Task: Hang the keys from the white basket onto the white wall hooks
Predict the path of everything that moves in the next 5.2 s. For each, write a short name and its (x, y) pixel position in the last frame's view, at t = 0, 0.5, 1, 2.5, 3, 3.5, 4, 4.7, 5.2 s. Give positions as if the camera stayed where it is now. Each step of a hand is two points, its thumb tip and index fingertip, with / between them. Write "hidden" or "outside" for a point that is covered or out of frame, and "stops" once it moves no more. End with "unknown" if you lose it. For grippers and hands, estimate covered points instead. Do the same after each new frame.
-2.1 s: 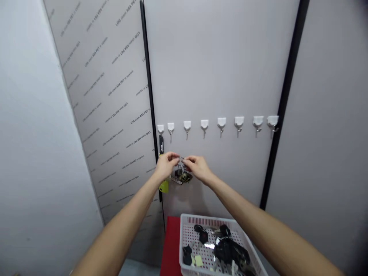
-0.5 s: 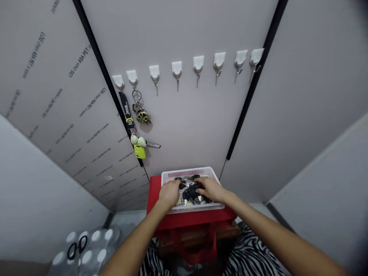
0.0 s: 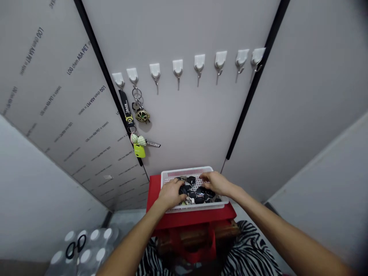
black car key fob with leather strap: (204, 195) (206, 196) (193, 178) (149, 112) (156, 113) (163, 117) (165, 120) (161, 120) (161, 120)
left hand: (185, 194)/(185, 185) (179, 189)/(181, 185) (183, 171)/(191, 175) (161, 112)/(160, 118) (162, 98)/(162, 107) (165, 100)/(162, 108) (165, 109)/(162, 113) (183, 198)/(187, 191) (174, 192)/(179, 182)
right hand: (204, 184)/(198, 179) (203, 196)/(203, 191) (190, 169)/(192, 169) (150, 95)/(153, 96) (154, 83)/(156, 89) (155, 85)/(155, 90) (161, 96)/(158, 99) (202, 199)/(198, 195) (194, 184)/(188, 178)

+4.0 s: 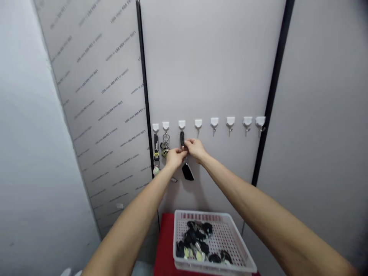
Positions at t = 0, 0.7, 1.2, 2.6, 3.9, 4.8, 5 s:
small bunch of black-headed keys: hidden hidden (200, 235) (195, 197) (199, 142) stops
left hand: (187, 152)/(184, 154) (198, 249)/(202, 240) (188, 238)/(193, 227) (197, 199)/(197, 198) (196, 206)/(199, 200) (195, 225)/(197, 224) (198, 222)/(198, 218)
right hand: (185, 142)/(182, 143) (220, 257)/(216, 250) (211, 233)/(204, 224) (201, 199)/(196, 194) (207, 196)/(202, 193) (206, 229)/(202, 223) (200, 230)/(195, 227)

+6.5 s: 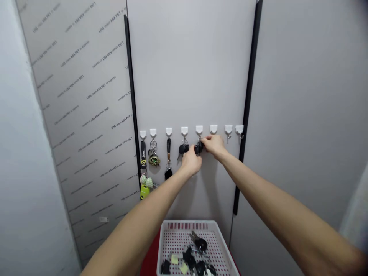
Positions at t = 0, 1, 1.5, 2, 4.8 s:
black keys with silver carabiner: hidden hidden hidden (196, 251) (213, 151)
left hand: (199, 158)/(196, 147) (180, 251)/(183, 248) (185, 262)/(185, 250) (184, 258)/(185, 251) unknown
right hand: (202, 140)/(200, 142) (201, 250)/(195, 247) (204, 273)/(199, 265) (202, 252)/(200, 247) (203, 201)/(198, 194)

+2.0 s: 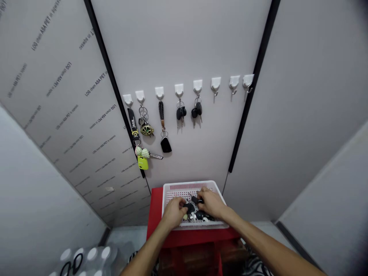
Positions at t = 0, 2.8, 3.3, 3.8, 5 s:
black keys with silver carabiner: (195, 203) (214, 110) stops
large bunch of black and silver keys: (198, 200) (198, 200) (198, 200) (187, 208) (235, 105)
right hand: (201, 204)/(199, 200) (202, 164)/(197, 158) (200, 217)/(196, 209) (188, 205)/(186, 207) (237, 94)/(236, 99)

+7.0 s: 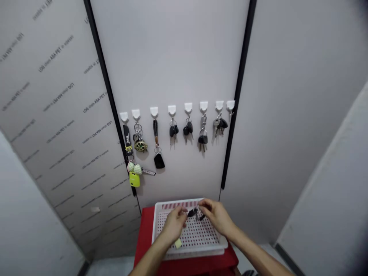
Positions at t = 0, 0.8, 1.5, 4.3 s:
black lanyard keychain with neon green tag: (132, 163) (132, 163) (132, 163) (138, 181)
keychain with round black and yellow charm: (140, 143) (140, 143) (140, 143) (139, 168)
small bunch of black-headed keys: (174, 131) (174, 131) (174, 131) (170, 189)
key ring with black key and silver key: (195, 213) (234, 121) (232, 123) (232, 123)
left hand: (186, 213)/(189, 213) (239, 142)/(239, 127) (173, 190)/(167, 195) (159, 165)/(157, 163)
right hand: (200, 205)/(198, 209) (238, 111)/(235, 112) (183, 198)/(196, 206) (175, 181)/(175, 183)

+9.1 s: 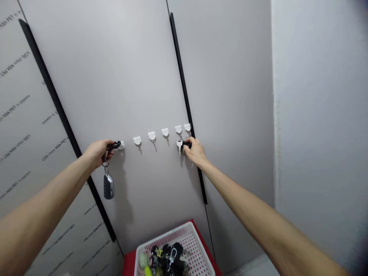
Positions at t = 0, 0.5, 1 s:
black car key fob with leather strap: (108, 173) (102, 178) (114, 183)
key ring with black key and silver key: (183, 146) (188, 133) (178, 128)
left hand: (114, 144)/(114, 146) (123, 150)/(117, 151) (121, 158)/(118, 157)
right hand: (185, 146)/(184, 142) (186, 136)/(187, 132) (180, 130)/(179, 124)

